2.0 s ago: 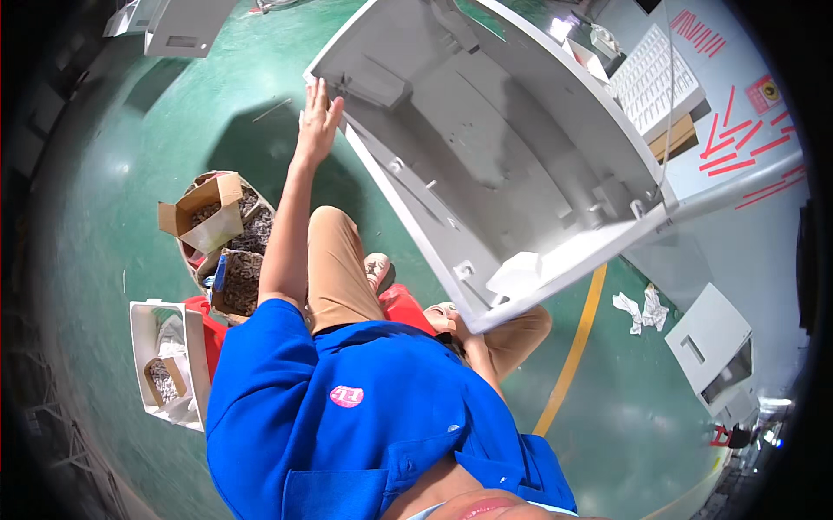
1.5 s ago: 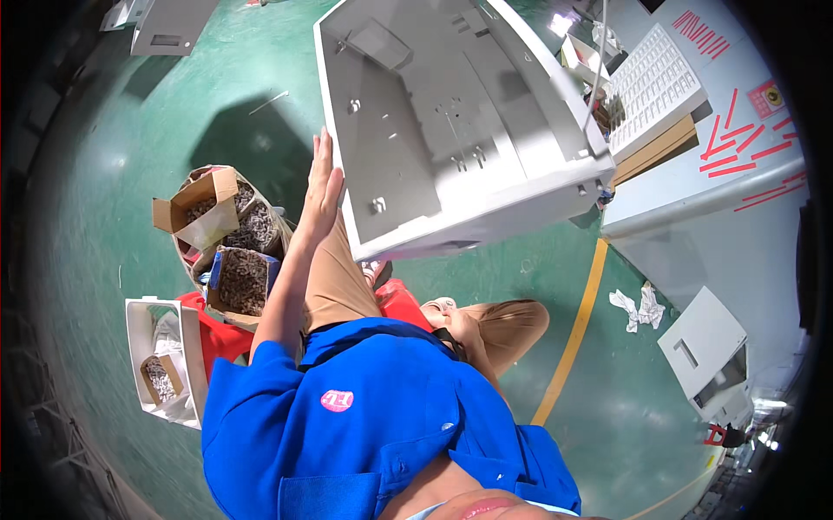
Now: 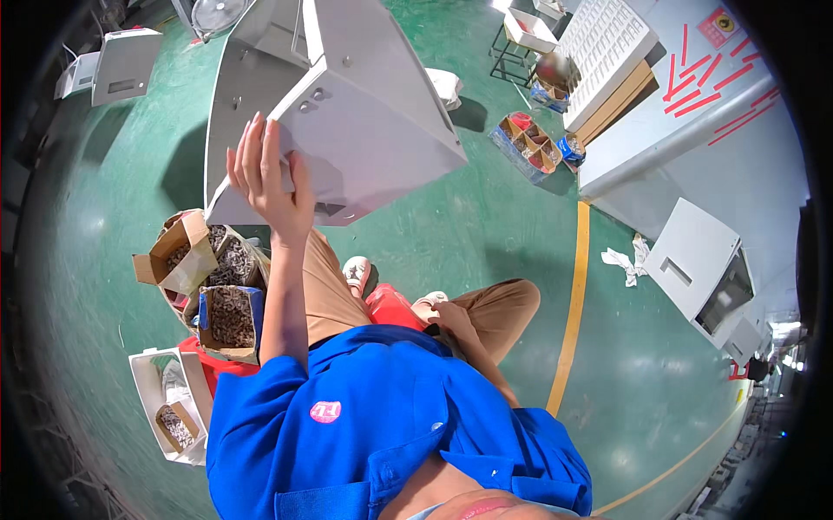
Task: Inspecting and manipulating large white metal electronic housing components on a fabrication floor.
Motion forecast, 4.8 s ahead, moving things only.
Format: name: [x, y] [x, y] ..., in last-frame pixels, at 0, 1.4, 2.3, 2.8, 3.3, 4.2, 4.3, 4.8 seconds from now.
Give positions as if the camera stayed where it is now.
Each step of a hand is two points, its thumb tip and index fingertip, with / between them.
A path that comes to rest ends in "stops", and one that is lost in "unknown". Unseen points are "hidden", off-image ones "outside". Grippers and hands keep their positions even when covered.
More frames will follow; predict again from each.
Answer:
large white metal housing: [332, 117] [233, 103] stops
large white metal housing: [700, 270] [700, 270] [700, 270] [699, 278] [699, 274] [700, 262] [699, 260] [686, 246]
right hand: [429, 320]/[433, 309] [427, 320]/[429, 314] [555, 275]/[575, 271] [662, 291]/[687, 302] [678, 239]/[699, 231] [680, 199]/[708, 183] [683, 188]/[712, 171] [674, 160]/[699, 150]

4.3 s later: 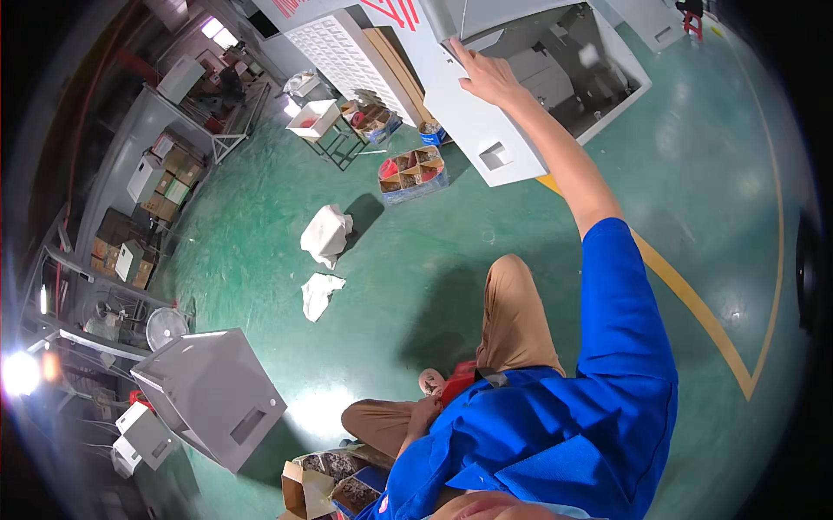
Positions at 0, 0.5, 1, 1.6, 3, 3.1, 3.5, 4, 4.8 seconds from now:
large white metal housing: [536, 87] [514, 98] [504, 110] [498, 125] [456, 176] [451, 184] [419, 222] [416, 248] [410, 263]
right hand: [463, 78]/[452, 39] [431, 80]/[430, 46] [430, 68]/[427, 56] [420, 72]/[411, 71] [373, 122]/[363, 123] [376, 128]/[362, 132] [367, 151]/[366, 137] [402, 217]/[406, 197] [410, 259]/[401, 248]

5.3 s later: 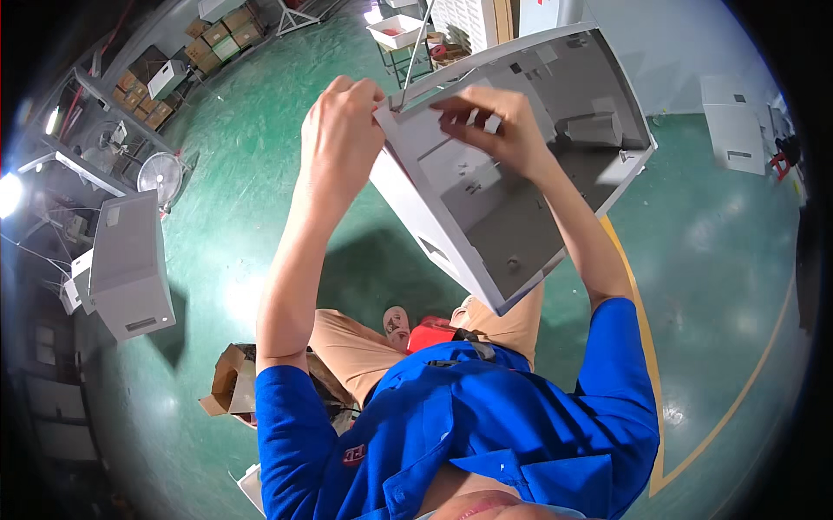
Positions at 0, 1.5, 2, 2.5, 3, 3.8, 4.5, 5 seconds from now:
large white metal housing: [510, 159] [447, 146] [445, 148] [429, 156] [408, 153] [392, 156] [359, 172] [329, 184]
left hand: [377, 115]/[376, 98] [268, 99]/[263, 92] [260, 107]/[257, 100] [246, 129]/[240, 121] [240, 155]/[232, 140] [249, 163]/[231, 151] [232, 196]/[206, 183] [196, 199]/[187, 199]
right hand: [451, 128]/[437, 110] [332, 66]/[340, 67] [319, 77]/[338, 77] [281, 122]/[297, 100] [254, 133]/[277, 114] [232, 151]/[260, 125] [213, 172]/[240, 150] [186, 184]/[213, 170]

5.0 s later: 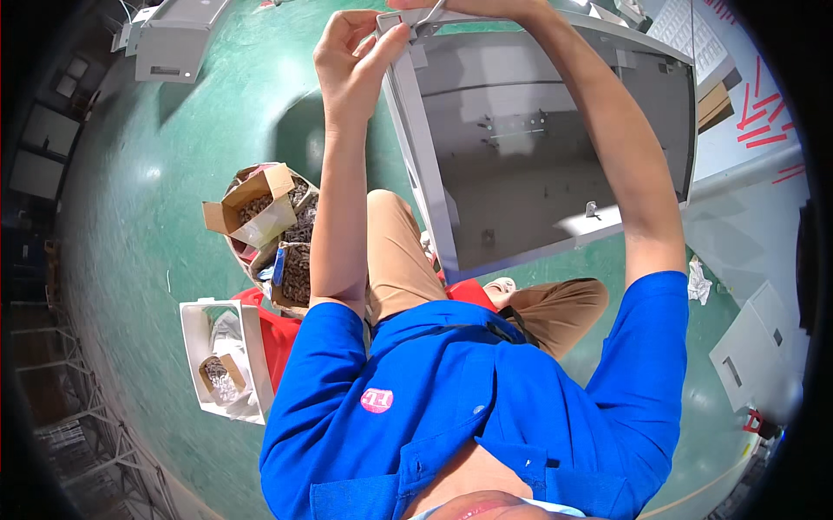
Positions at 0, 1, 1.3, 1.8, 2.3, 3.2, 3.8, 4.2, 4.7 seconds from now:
large white metal housing: [540, 136] [511, 109] [518, 82] [485, 66] [478, 71] [436, 48] [409, 38] [398, 37] [378, 37]
left hand: [400, 28]/[385, 18] [376, 57]/[329, 43] [346, 114]/[342, 98] [287, 109]/[295, 101] [264, 111]/[268, 104] [259, 108]/[261, 107] [537, 158]/[555, 118] [491, 156]/[515, 119] [442, 162]/[457, 125]
right hand: [399, 5]/[430, 14] [460, 18]/outside [542, 59]/[554, 17] [613, 42]/[633, 25] [604, 73]/[644, 57] [561, 125]/[562, 111] [550, 274]/[555, 264] [590, 286]/[596, 282] [589, 286]/[594, 281]

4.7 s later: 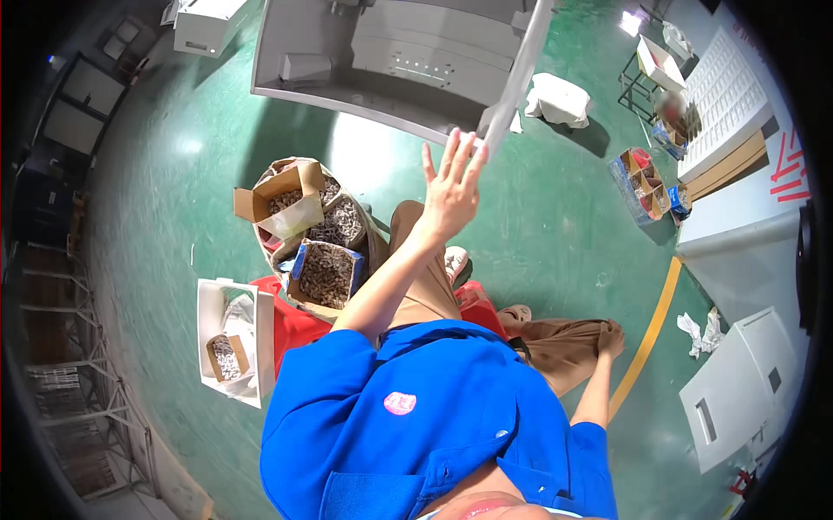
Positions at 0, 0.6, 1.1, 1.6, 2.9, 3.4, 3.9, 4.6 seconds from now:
large white metal housing: [404, 58] [408, 56] [464, 71] stops
large white metal housing: [733, 387] [733, 387] [733, 387] [733, 387] [761, 428] [757, 387] [743, 373] [737, 356]
left hand: [467, 182]/[484, 148] [403, 175]/[398, 135] [413, 229]/[410, 218] [418, 229]/[416, 216] [439, 211]/[436, 202] [442, 253]/[439, 245] [502, 284]/[503, 275] [498, 299]/[500, 290]
right hand: [604, 324]/[610, 319] [599, 322]/[605, 319] [595, 319]/[600, 318] [645, 345]/[650, 342] [780, 338]/[772, 335] [780, 296]/[765, 295] [746, 317]/[739, 317] [713, 291]/[714, 291]

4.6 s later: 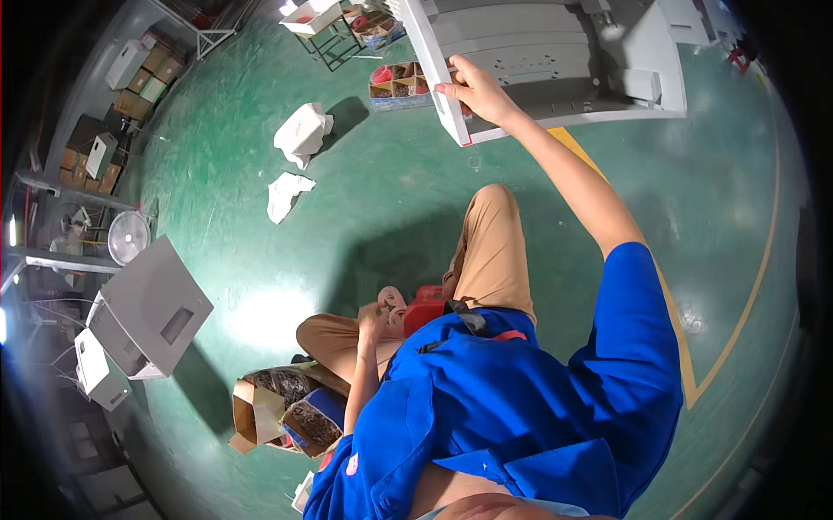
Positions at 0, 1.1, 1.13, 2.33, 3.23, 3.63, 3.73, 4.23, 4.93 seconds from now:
large white metal housing: [540, 62] [496, 101] [493, 101] [486, 124] [465, 117] [432, 127] [425, 128] [405, 142] [384, 178]
left hand: [385, 311]/[381, 304] [429, 225]/[404, 211] [426, 226]/[400, 212] [391, 198]/[384, 206] [369, 216]/[369, 220] [349, 229]/[350, 232] [344, 229]/[344, 234] [321, 248]/[320, 253] [307, 306]/[297, 313]
right hand: [436, 86]/[446, 80] [390, 194]/[409, 186] [389, 195]/[406, 188] [412, 214]/[410, 197] [374, 228]/[384, 212] [356, 240]/[364, 229] [351, 241]/[359, 231] [366, 270]/[353, 258] [315, 305]/[312, 301]

